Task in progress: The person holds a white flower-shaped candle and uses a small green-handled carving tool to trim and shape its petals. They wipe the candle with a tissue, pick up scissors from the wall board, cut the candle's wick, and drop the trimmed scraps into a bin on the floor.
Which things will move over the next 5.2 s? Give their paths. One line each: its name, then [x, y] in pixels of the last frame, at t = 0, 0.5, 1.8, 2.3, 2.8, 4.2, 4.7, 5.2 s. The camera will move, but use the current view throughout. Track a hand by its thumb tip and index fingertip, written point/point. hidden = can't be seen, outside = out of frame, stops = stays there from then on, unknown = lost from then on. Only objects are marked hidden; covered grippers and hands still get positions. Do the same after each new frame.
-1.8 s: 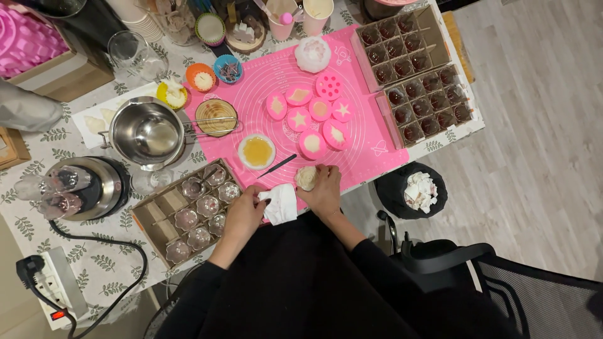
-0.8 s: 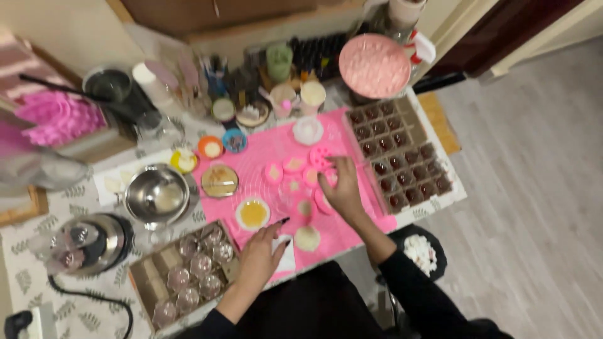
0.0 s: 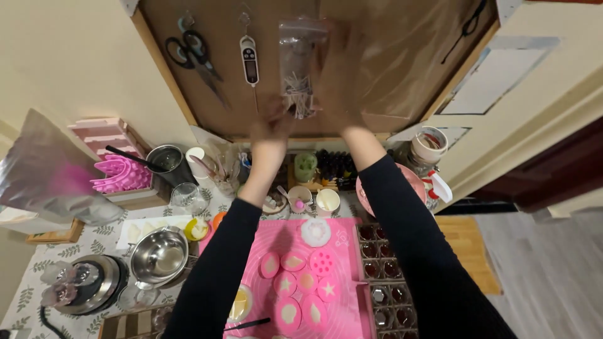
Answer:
small clear zip bag of wick parts: [301, 61] [295, 54] [274, 243] [277, 267] [273, 281] [266, 261] [266, 261] [271, 266]
left hand: [287, 116]/[282, 104] [293, 121]/[288, 119] [261, 251]/[265, 232] [267, 274]/[266, 248] [265, 279]/[267, 286] [226, 268]/[224, 257] [241, 265]/[247, 254] [253, 268]/[257, 254]
right hand: [317, 47]/[327, 20] [317, 22]/[322, 22] [281, 238]/[276, 245] [279, 262]/[273, 265] [275, 268]/[276, 276] [286, 267]/[268, 250] [284, 272]/[270, 261] [279, 279]/[273, 263]

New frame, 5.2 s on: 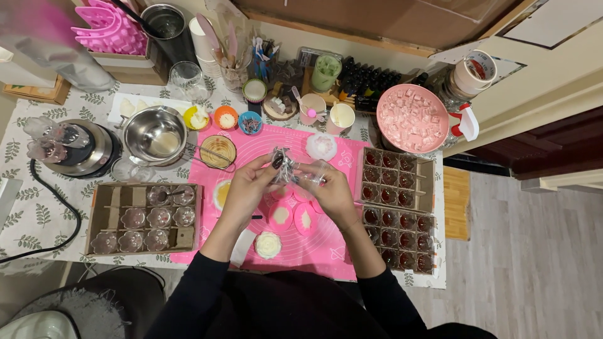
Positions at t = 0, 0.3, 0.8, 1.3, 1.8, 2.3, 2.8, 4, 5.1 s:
small clear zip bag of wick parts: [291, 169] [294, 172] [297, 166] [310, 147] [307, 128] [327, 94] [332, 83] outside outside
left hand: [274, 167]/[279, 156] [278, 171]/[283, 161] [271, 165]/[279, 157] [284, 148]/[267, 125] [313, 133]/[312, 127] [324, 95]/[329, 94] [329, 70]/[332, 66] outside outside
right hand: [299, 183]/[295, 167] [295, 184]/[296, 169] [308, 174]/[311, 161] [330, 152]/[331, 141] [384, 109]/[385, 93] [357, 99]/[354, 81] [356, 69]/[352, 66] outside outside

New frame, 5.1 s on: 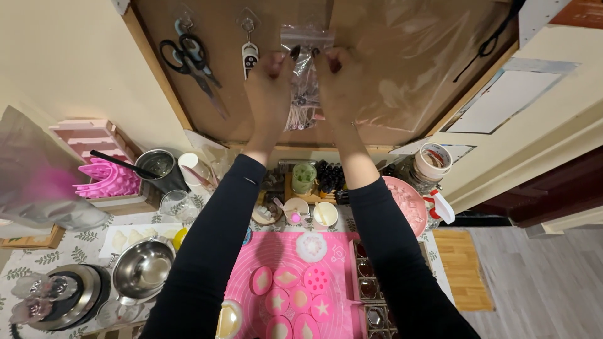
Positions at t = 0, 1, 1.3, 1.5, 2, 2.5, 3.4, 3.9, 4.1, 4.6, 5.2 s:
white flower-shaped candle: outside outside outside outside outside outside outside outside outside [259, 301] [272, 299]
short white candle wick: hidden hidden [246, 320] outside outside outside outside outside outside outside outside
left hand: [288, 59]/[285, 60] [249, 293]/[248, 266] [231, 325]/[236, 303] outside/[213, 336] outside outside outside outside outside [207, 332]/[258, 329] [231, 338]/[269, 325]
right hand: [320, 56]/[323, 59] [285, 264]/[278, 243] [263, 316]/[256, 287] [248, 338]/[236, 319] outside outside outside outside outside outside outside

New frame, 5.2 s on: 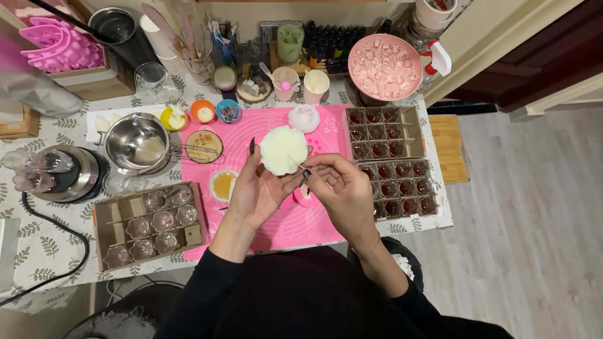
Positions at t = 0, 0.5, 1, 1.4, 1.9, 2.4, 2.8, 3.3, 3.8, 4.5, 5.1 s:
white flower-shaped candle: [284, 151] [289, 156] [313, 161] [313, 163] [303, 159] [283, 153] [288, 160] [298, 164] [296, 159] [267, 151] [253, 151]
left hand: [255, 147]/[287, 142] [266, 156]/[290, 149] [320, 192]/[283, 126] [317, 190]/[279, 132] [306, 186]/[280, 133] [256, 160]/[277, 149] [270, 182]/[275, 138] [289, 194]/[277, 135] [291, 189]/[268, 132] [267, 177]/[237, 126] [222, 158]/[239, 159]
right hand: [309, 177]/[308, 164] [314, 175]/[310, 164] [325, 166]/[315, 149] [320, 169]/[309, 155] [315, 168]/[309, 148] [299, 172]/[299, 167] [295, 176]/[292, 171] [307, 177]/[302, 169] [311, 164]/[290, 155] [287, 149]/[263, 144] [266, 142]/[244, 147]

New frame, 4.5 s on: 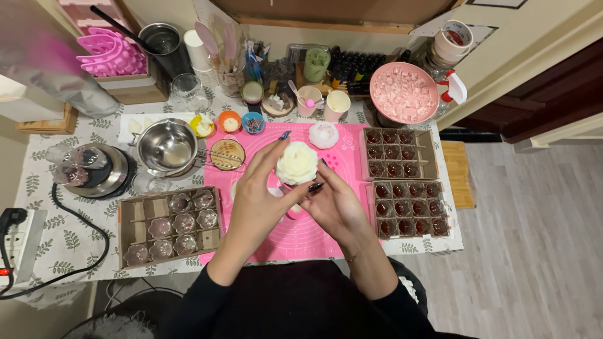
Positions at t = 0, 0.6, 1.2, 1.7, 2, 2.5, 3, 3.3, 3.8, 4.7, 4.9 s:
white flower-shaped candle: [297, 164] [281, 164] [229, 171] [203, 185] [201, 185] [193, 189] [189, 187] [195, 186] [283, 185] [465, 267] [474, 275]
white tissue: [235, 191] [235, 191] [264, 207] [258, 205] [255, 204] [249, 200] [254, 194] [249, 186] [325, 189] [402, 306] [384, 304]
left hand: [308, 186]/[286, 138] [261, 166]/[274, 169] [207, 177]/[227, 167] [181, 197]/[196, 183] [178, 197]/[194, 183] [168, 197]/[188, 185] [165, 193]/[188, 183] [172, 189]/[193, 181] [268, 181]/[280, 180] [463, 254]/[463, 263] [473, 261]/[471, 270]
right hand: [324, 163]/[300, 157] [303, 155]/[281, 158] [271, 205]/[268, 177] [269, 198]/[265, 191] [266, 199]/[261, 194] [261, 197]/[259, 193] [267, 190]/[265, 186] [264, 189]/[261, 183] [343, 199]/[344, 191] [407, 321]/[409, 321] [386, 318]/[386, 318]

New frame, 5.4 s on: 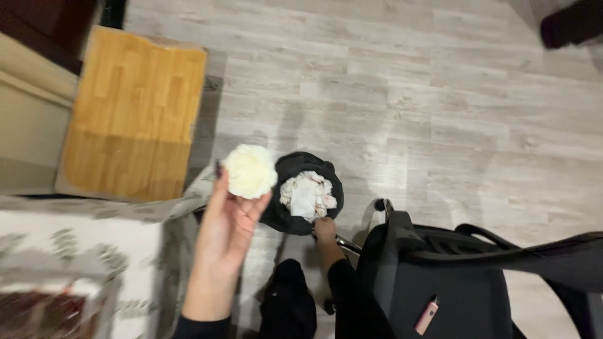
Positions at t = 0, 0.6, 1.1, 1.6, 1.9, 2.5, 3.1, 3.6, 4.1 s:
white flower-shaped candle: [250, 170] outside outside outside outside outside outside outside outside
left hand: [222, 174]/[242, 165] outside outside outside outside outside outside outside outside
right hand: [315, 219]/[319, 217] [223, 257]/[217, 245] outside unknown

